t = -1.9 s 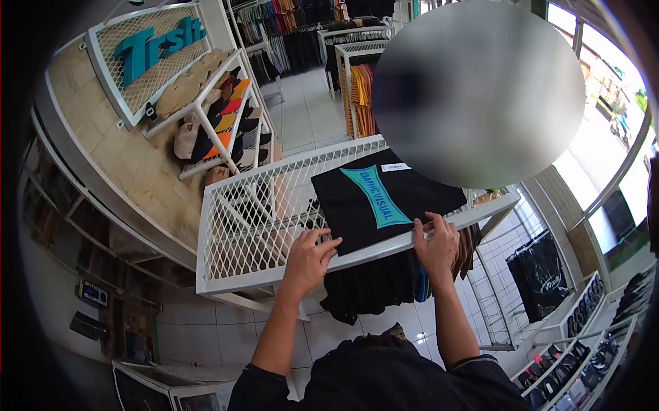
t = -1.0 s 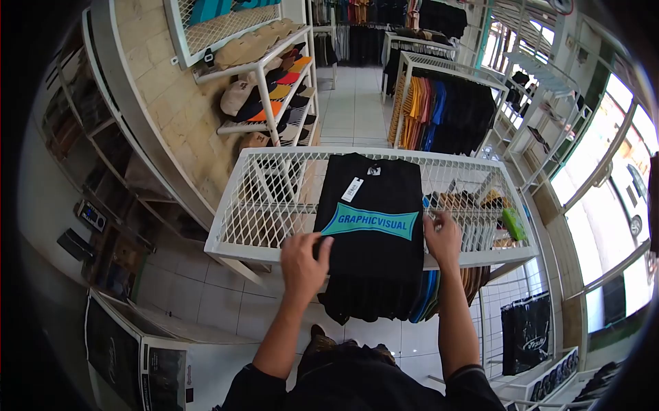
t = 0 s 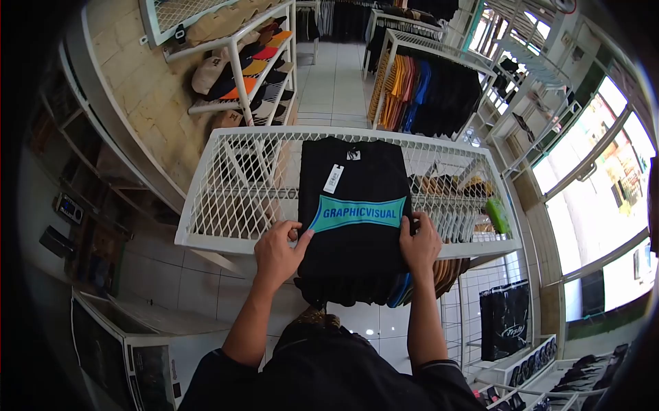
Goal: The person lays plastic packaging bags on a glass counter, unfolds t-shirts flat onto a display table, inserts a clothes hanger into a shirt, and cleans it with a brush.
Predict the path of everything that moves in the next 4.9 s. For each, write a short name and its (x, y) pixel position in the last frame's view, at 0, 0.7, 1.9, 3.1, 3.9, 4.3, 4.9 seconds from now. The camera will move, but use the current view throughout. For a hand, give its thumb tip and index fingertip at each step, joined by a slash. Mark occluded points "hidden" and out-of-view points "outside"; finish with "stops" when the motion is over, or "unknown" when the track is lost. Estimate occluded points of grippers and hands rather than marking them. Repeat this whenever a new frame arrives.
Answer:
black t-shirt with teal graphic: (355, 212) (354, 210) (359, 205) (356, 157) (364, 160) (360, 193) (364, 220)
left hand: (311, 233)/(298, 230) (317, 190)/(305, 189) (330, 161)/(327, 152) (314, 151)/(294, 126) (308, 162)/(297, 158) (313, 227)/(299, 235) (312, 273)/(305, 275)
right hand: (406, 217)/(414, 218) (399, 188)/(410, 188) (399, 163)/(395, 165) (403, 157)/(415, 143) (423, 160)/(427, 161) (404, 230)/(419, 209) (404, 271)/(425, 248)

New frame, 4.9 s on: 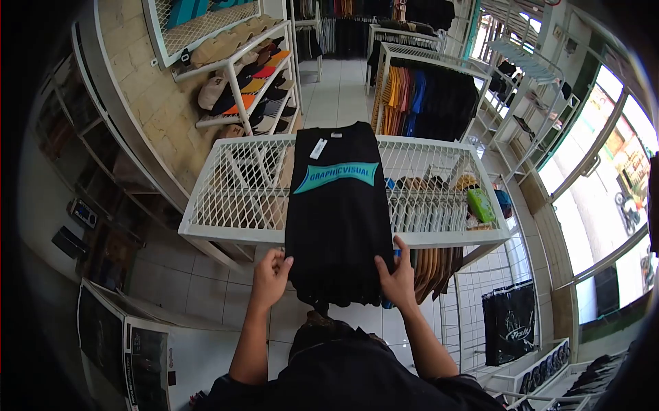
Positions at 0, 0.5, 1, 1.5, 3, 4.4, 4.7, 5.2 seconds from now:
black t-shirt with teal graphic: (338, 210) (342, 210) (338, 209) (330, 199) (330, 179) (322, 208) (322, 212) (330, 212)
left hand: (290, 257)/(285, 260) (356, 213)/(347, 208) (382, 164)/(372, 158) (345, 143)/(342, 148) (274, 109)/(271, 110) (260, 243)/(272, 246) (262, 244)/(274, 241) (263, 258)/(272, 262)
right hand: (377, 258)/(399, 236) (369, 261)/(392, 243) (363, 255)/(377, 253) (336, 258)/(349, 241) (396, 116)/(403, 117) (363, 261)/(357, 255) (365, 248)/(354, 237) (416, 238)/(417, 231)

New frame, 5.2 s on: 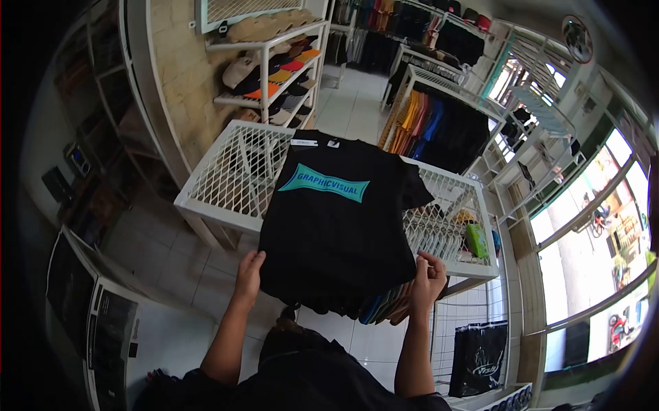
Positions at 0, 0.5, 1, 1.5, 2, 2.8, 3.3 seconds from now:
black t-shirt with teal graphic: (338, 218) (333, 213) (326, 200) (357, 212) (358, 208) (323, 198) (324, 203)
left hand: (259, 250)/(267, 256) (270, 240)/(265, 241) (272, 238)/(266, 231) (323, 207)/(324, 199) (327, 145)/(325, 142) (262, 122)/(259, 119) (225, 232)/(229, 233)
right hand: (415, 259)/(417, 253) (320, 174)/(327, 168) (294, 137)/(303, 135) (368, 153)/(372, 158) (373, 156)/(380, 155) (383, 158)/(393, 155) (413, 253)/(418, 251)

